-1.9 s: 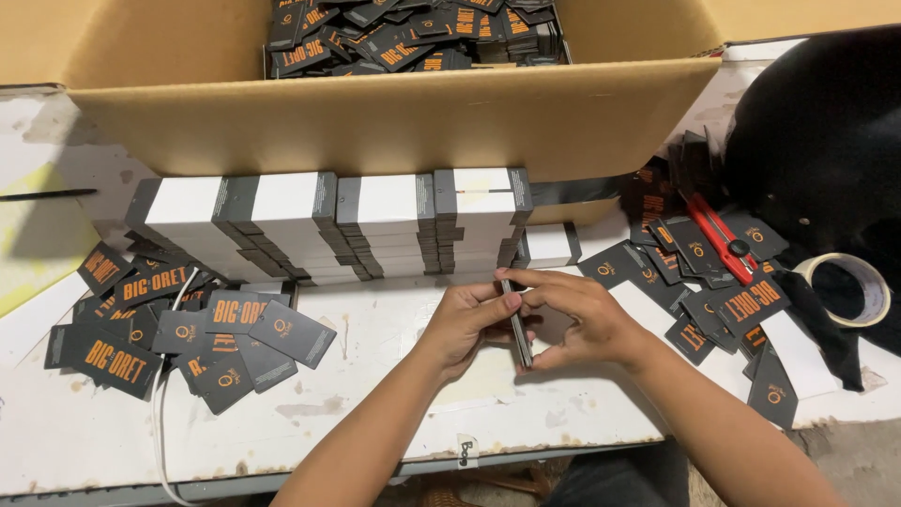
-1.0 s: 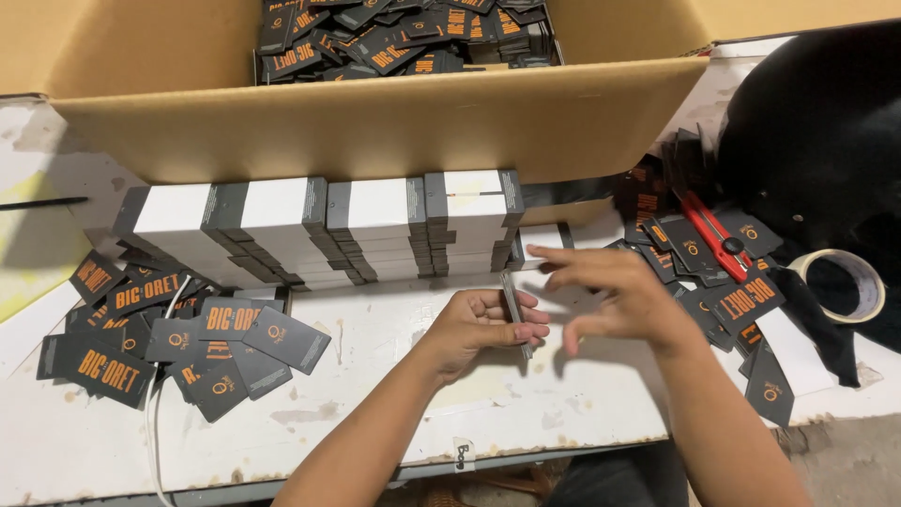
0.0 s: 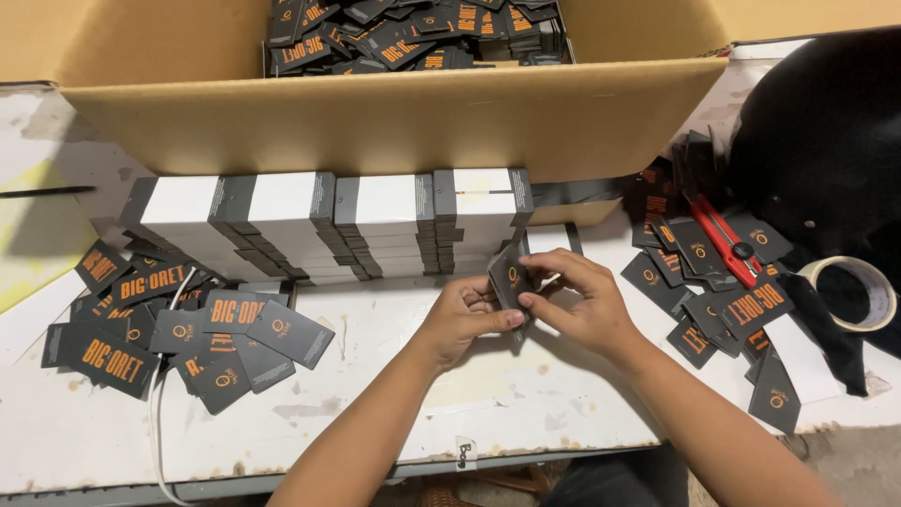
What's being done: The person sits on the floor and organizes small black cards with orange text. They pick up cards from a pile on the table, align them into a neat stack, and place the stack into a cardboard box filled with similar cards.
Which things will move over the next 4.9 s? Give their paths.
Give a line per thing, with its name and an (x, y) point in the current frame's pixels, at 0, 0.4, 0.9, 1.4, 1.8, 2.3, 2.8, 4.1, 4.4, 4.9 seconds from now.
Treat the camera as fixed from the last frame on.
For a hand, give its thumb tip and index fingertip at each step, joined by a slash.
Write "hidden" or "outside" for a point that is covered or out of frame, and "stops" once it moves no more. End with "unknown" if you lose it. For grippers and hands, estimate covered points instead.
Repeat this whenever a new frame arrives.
stack of black cards: (510, 303) (509, 303) (508, 307) (514, 333) (512, 323) (509, 314) (513, 317) (516, 332) (518, 336) (505, 307)
black card with orange print: (653, 282) (653, 282) (653, 282) (653, 282) (653, 282) (599, 311) (590, 307) hidden hidden hidden
left hand: (526, 321)/(526, 292) (529, 316)/(530, 283) (528, 322)/(528, 293) (524, 321)/(534, 328) (527, 316)/(531, 308) (523, 306)/(531, 299) (529, 314)/(534, 299) (533, 328)/(538, 321) (536, 330)/(540, 320) (519, 286)/(526, 293)
right hand: (520, 299)/(522, 259) (525, 349)/(516, 295) (512, 351)/(519, 309) (510, 375)/(530, 337) (515, 374)/(523, 322) (606, 338)/(599, 323) (588, 332)/(595, 302) (513, 375)/(524, 335) (508, 370)/(529, 334) (511, 373)/(527, 322)

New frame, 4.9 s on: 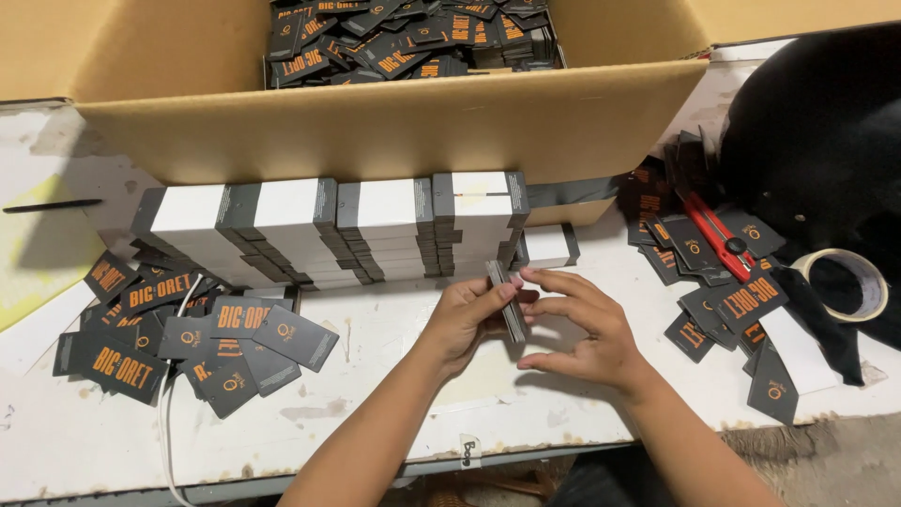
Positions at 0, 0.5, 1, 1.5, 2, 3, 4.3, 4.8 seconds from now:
stack of black cards: (505, 303) (497, 298) (498, 300) (499, 303) (500, 300) (501, 299) (533, 363) (524, 402)
black card with orange print: hidden (519, 280) (543, 281) (544, 284) (545, 287) (520, 297) hidden hidden
left hand: (519, 282)/(526, 289) (506, 282)/(512, 283) (512, 287)/(506, 276) (518, 292)/(509, 280) (518, 293)/(505, 275) (512, 282)/(522, 282) (544, 372)/(523, 336) (522, 409)/(507, 406)
right hand: (513, 366)/(527, 316) (538, 311)/(537, 298) (576, 274)/(569, 266) (578, 274)/(578, 274) (581, 269)/(575, 273) (532, 329)/(531, 323) (538, 367)/(530, 350) (537, 406)/(540, 377)

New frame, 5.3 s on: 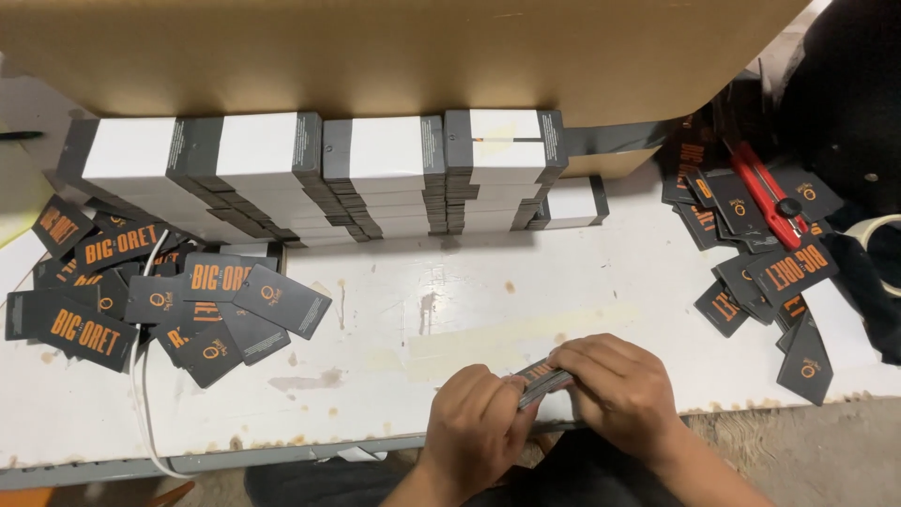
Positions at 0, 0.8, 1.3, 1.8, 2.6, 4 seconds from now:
stack of black cards: (541, 384) (546, 369) (549, 374) (545, 381) (559, 461) (568, 460)
left hand: (537, 397)/(519, 394) (545, 386)/(535, 355) (543, 381)/(542, 370) (520, 385)/(534, 392) (573, 472)/(590, 412) (598, 466)/(585, 415)
right hand: (567, 359)/(553, 360) (558, 368)/(553, 364) (553, 371)/(547, 347) (561, 368)/(552, 359) (575, 442)/(537, 396) outside/(553, 397)

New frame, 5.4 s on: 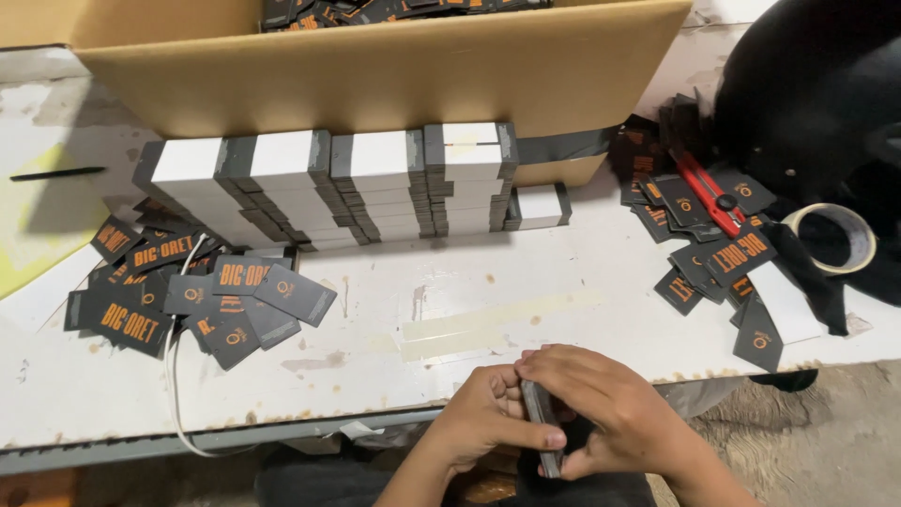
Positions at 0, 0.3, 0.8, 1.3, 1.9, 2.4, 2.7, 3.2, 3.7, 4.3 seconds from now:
stack of black cards: (541, 420) (546, 387) (501, 360) (510, 382) (525, 374) (523, 380) (524, 378) (525, 377) (509, 349) (503, 357)
black card with orange print: (652, 223) (652, 223) (676, 222) (551, 378) (540, 370) hidden hidden hidden hidden hidden
black card with orange print: hidden hidden (665, 191) (665, 191) (665, 191) (665, 191) (665, 191) (665, 191) (669, 196) (568, 344)
left hand: (561, 439)/(562, 392) (561, 408)/(570, 376) (503, 367)/(517, 327) (529, 385)/(544, 357) (533, 376)/(540, 353) (535, 389)/(554, 360) (535, 380)/(553, 354) (548, 401)/(553, 353) (539, 374)/(538, 325) (532, 380)/(536, 331)
right hand: (540, 472)/(528, 371) (588, 486)/(529, 331) (716, 238)/(691, 238) (558, 332)/(548, 342) (548, 430)/(529, 348) (549, 440)/(524, 361) (541, 416)/(532, 365) (519, 404)/(546, 371) (658, 218)/(655, 204) (596, 320)/(604, 282)

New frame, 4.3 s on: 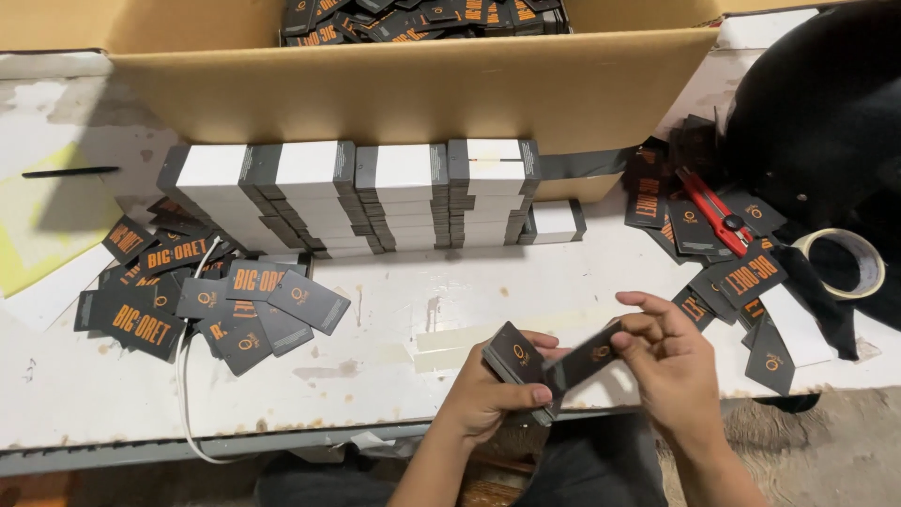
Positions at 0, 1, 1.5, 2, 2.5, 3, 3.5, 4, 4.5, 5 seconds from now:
stack of black cards: (521, 370) (540, 381) (542, 384) (542, 385) (536, 380) (524, 371) stops
black card with orange print: (646, 200) (646, 200) (646, 200) (646, 200) (646, 200) (643, 230) (637, 307) (635, 300) (594, 332) (594, 325)
left hand: (551, 394)/(554, 345) (562, 407)/(573, 372) (568, 402)/(570, 368) (573, 399)/(565, 374) (565, 398)/(576, 368) (545, 380)/(557, 344) (549, 384)/(559, 345) stops
right hand: (613, 335)/(621, 298) (580, 448)/(553, 377) (561, 443)/(574, 387) (549, 428)/(579, 384) (598, 459)/(559, 379) (634, 264)/(637, 250) (629, 322)/(650, 276) (645, 312)/(644, 299) (612, 364)/(594, 326) (598, 442)/(589, 332)

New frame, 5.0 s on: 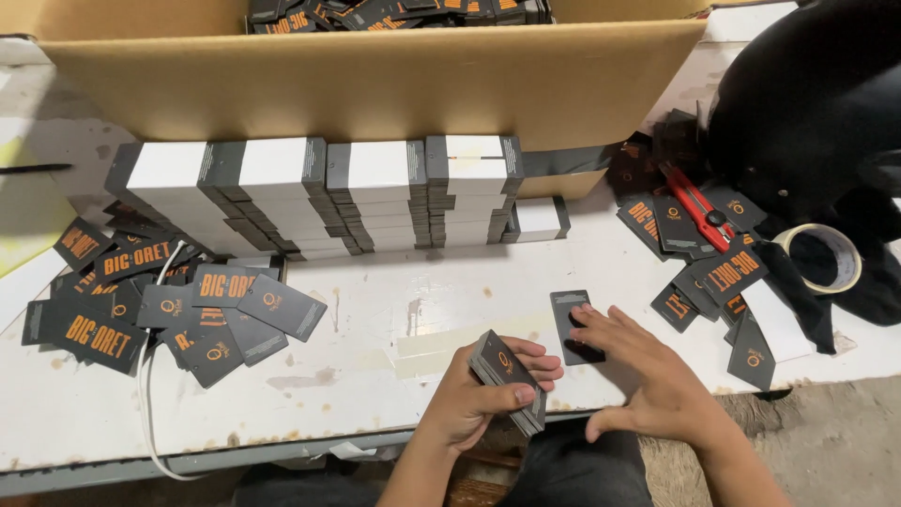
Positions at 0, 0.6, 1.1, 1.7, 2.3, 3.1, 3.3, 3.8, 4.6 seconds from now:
stack of black cards: (508, 380) (508, 380) (452, 364) (467, 353) (460, 358) (458, 358) (457, 357) (460, 359) (488, 378)
black card with orange print: (576, 327) (571, 325) (520, 347) (520, 347) (524, 329) (514, 337) (511, 338) (530, 315) (520, 376)
left hand: (533, 392)/(543, 354) (534, 392)/(544, 356) (455, 359)/(467, 324) (476, 344)/(479, 318) (470, 351)/(473, 320) (465, 353)/(460, 319) (467, 350)/(462, 319) (473, 354)/(463, 310) (524, 398)/(511, 335)
right hand: (581, 445)/(571, 333) (566, 317)/(560, 283) (644, 252)/(621, 308) (539, 243)/(545, 283) (523, 339)/(539, 315) (546, 316)/(533, 320) (550, 319)/(536, 325) (567, 311)/(559, 309) (522, 369)/(514, 371)

